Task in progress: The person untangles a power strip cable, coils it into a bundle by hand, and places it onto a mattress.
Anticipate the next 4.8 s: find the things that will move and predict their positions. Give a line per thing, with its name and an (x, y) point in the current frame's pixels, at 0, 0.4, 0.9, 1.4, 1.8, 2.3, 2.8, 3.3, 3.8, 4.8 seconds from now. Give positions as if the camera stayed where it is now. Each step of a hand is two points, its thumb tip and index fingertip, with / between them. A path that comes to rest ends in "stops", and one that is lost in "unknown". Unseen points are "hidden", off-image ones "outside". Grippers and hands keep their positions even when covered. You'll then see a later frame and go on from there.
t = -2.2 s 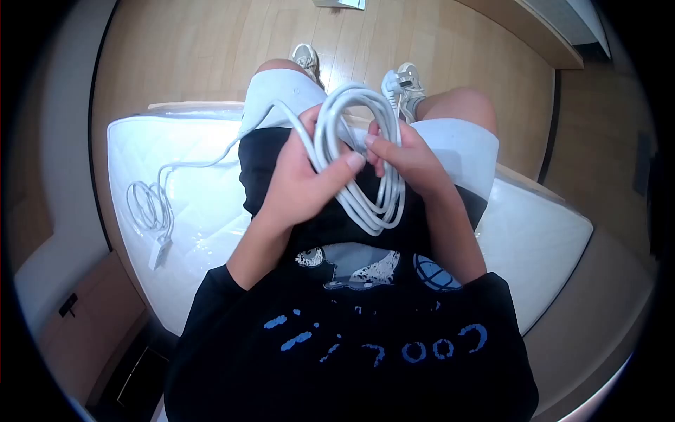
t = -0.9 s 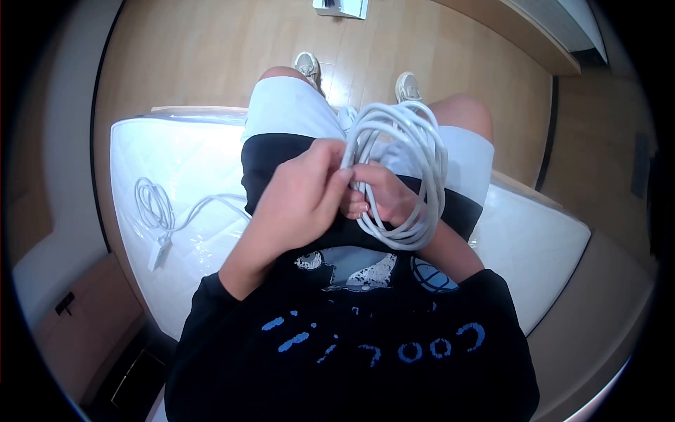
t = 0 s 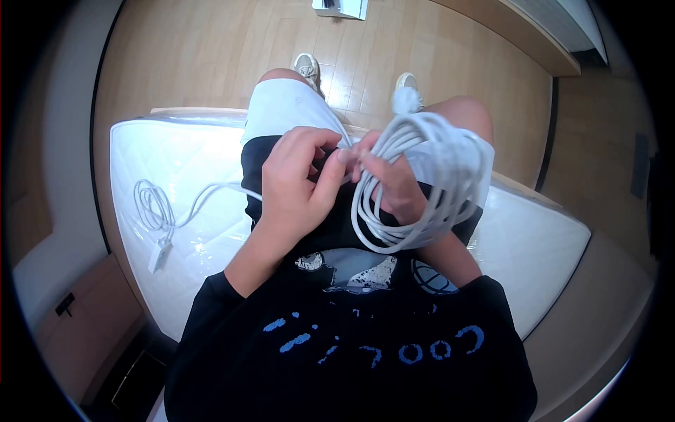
white power strip with long cable: (420, 181) (519, 186) (413, 144) (366, 154) (329, 169) (323, 187) (393, 220) (386, 183) (390, 177) (392, 172)
left hand: (344, 157)/(335, 143) (319, 185)/(318, 166) (416, 199)/(415, 130) (367, 189)/(365, 172) (287, 225)/(286, 209) (249, 187)/(233, 178) (354, 174)/(380, 144) (350, 134)/(347, 114) (339, 120)/(324, 114) (333, 135)/(336, 124)
right hand: (364, 150)/(357, 154) (541, 131)/(525, 132) (436, 109)/(443, 108) (390, 136)/(396, 119) (337, 146)/(328, 126) (326, 154)/(321, 136) (334, 181)/(327, 159) (323, 169)/(324, 156) (331, 157)/(327, 153) (333, 146)/(325, 143)

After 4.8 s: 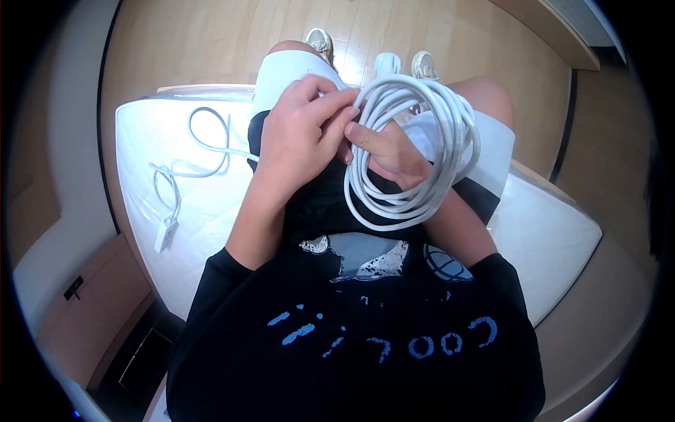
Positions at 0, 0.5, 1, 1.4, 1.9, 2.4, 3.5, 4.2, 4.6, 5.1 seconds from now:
white power strip with long cable: (409, 152) (411, 138) (417, 130) (418, 138) (408, 139) (397, 139) (413, 149) (426, 130) (431, 132) (432, 127)
left hand: (345, 109)/(348, 97) (388, 221)/(381, 209) (411, 215)/(398, 191) (412, 188)/(399, 99) (364, 82)/(365, 81) (354, 89)/(343, 93) (372, 102)/(400, 87) (389, 214)/(390, 203) (367, 206)/(380, 197) (356, 188)/(368, 176)
right hand: (345, 121)/(337, 118) (358, 97)/(352, 108) (354, 106)/(347, 106) (353, 133)/(333, 122) (341, 134)/(326, 134) (351, 106)/(317, 122) (342, 119)/(330, 123) (382, 82)/(361, 98) (395, 77)/(370, 93) (396, 74)/(365, 71)

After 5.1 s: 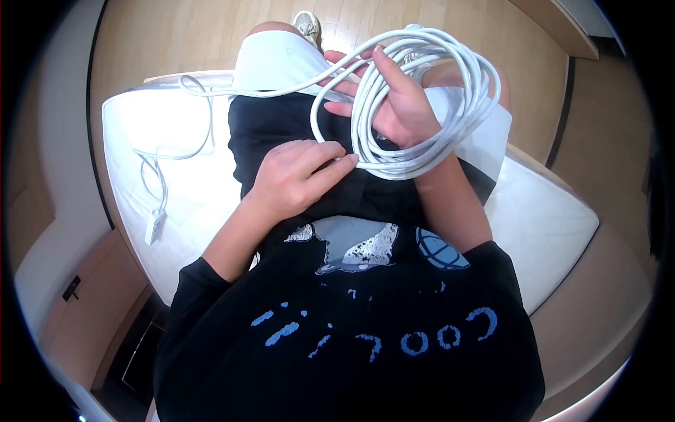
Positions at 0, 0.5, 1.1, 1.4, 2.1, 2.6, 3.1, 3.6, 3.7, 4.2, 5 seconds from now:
white power strip with long cable: (420, 103) (419, 106) (399, 117) (392, 113) (410, 109) (449, 125) (460, 129) (487, 143) (485, 142) (490, 147) (528, 158)
left hand: (338, 170)/(351, 157) (352, 163)/(342, 148) (335, 79)/(326, 67) (322, 78)/(319, 71) (217, 117)/(223, 89) (106, 203)/(105, 183) (213, 230)/(212, 112) (282, 158)/(291, 141) (270, 147)/(276, 137) (214, 132)/(218, 117) (111, 220)/(114, 217)
right hand: (380, 48)/(346, 47) (351, 78)/(332, 49) (329, 110)/(310, 98) (321, 122)/(299, 112) (386, 49)/(377, 53) (424, 64)/(395, 37) (450, 67)/(422, 48) (520, 77)/(500, 49) (523, 80)/(503, 57) (519, 84)/(497, 50) (591, 122)/(583, 103)

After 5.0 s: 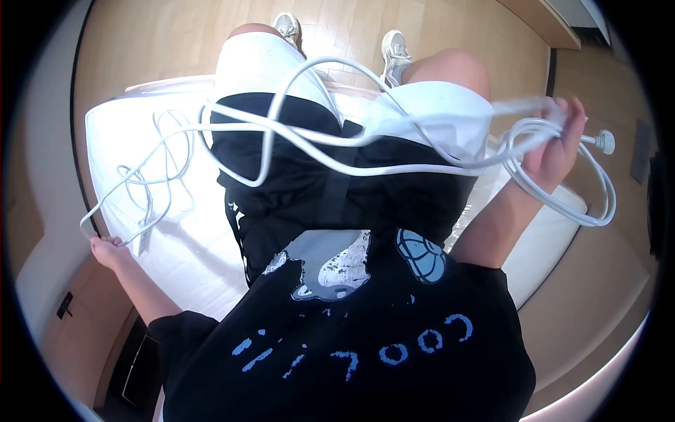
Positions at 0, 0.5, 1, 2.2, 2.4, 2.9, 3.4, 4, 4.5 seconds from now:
white power strip with long cable: (517, 158) (582, 200) (602, 225) (440, 82) (448, 85) (408, 70) (399, 35) (412, 47) (422, 28)
left hand: (96, 236)/(98, 233) (117, 186)/(109, 175) (102, 180)/(110, 180) (434, 116)/(428, 60) (400, 74)/(398, 77) (390, 71)/(366, 49) outside (419, 53)/(402, 35) outside/(343, 2)
right hand: (582, 116)/(573, 97) (632, 200)/(627, 199) (633, 209)/(628, 205) (512, 126)/(442, 110) (489, 109)/(431, 107) (467, 32)/(430, 19) (445, 19)/outside (425, 23)/(439, 14) (452, 13)/(443, 1)

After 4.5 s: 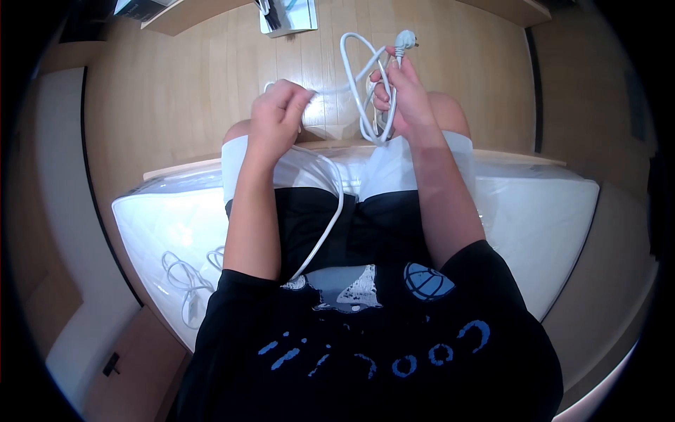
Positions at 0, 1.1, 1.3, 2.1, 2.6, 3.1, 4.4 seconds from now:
white power strip with long cable: (371, 91) (382, 97) (391, 96) (389, 98) (398, 89) (376, 92) (328, 114)
left hand: (307, 92)/(304, 93) (369, 139)/(350, 146) (368, 144)/(338, 140) (350, 145)/(370, 129) (406, 129)/(401, 102) (367, 127)/(364, 90) (300, 93)/(306, 109)
right hand: (393, 63)/(384, 52) (386, 67)/(393, 60) (409, 63)/(396, 56) (391, 61)/(395, 77) (377, 82)/(377, 90) (369, 80)/(367, 84) (345, 91)/(322, 95)

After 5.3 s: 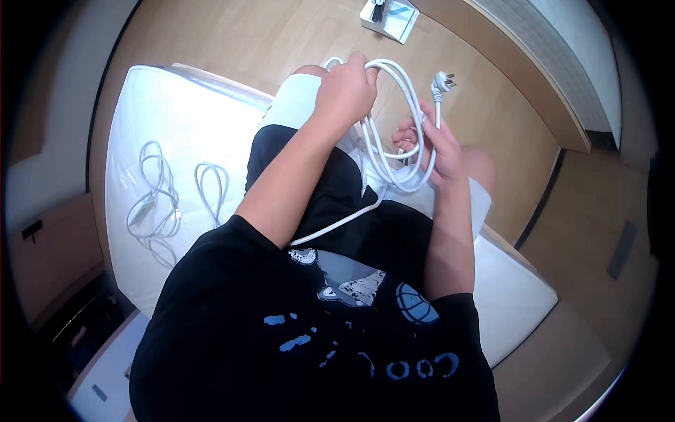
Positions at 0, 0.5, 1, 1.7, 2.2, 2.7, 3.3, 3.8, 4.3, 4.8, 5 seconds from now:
white power strip with long cable: (397, 129) (401, 151) (408, 141) (414, 148) (371, 156) (358, 151) (403, 162) (427, 167) (410, 160) (398, 157) (437, 155)
left hand: (375, 69)/(365, 70) (394, 98)/(394, 94) (422, 102)/(412, 85) (380, 100)/(408, 99) (370, 170)/(366, 152) (364, 152)/(357, 128) (344, 133)/(341, 121) (366, 117)/(370, 119) (382, 132)/(368, 138) (381, 159)/(367, 156) (366, 220)/(366, 192)
right hand: (428, 116)/(412, 101) (412, 123)/(408, 110) (422, 113)/(417, 117) (426, 112)/(402, 110) (363, 123)/(345, 119) (383, 124)/(349, 107) (417, 189)/(379, 113) (438, 207)/(409, 118) (411, 186)/(388, 114) (403, 160)/(390, 126) (456, 151)/(438, 129)

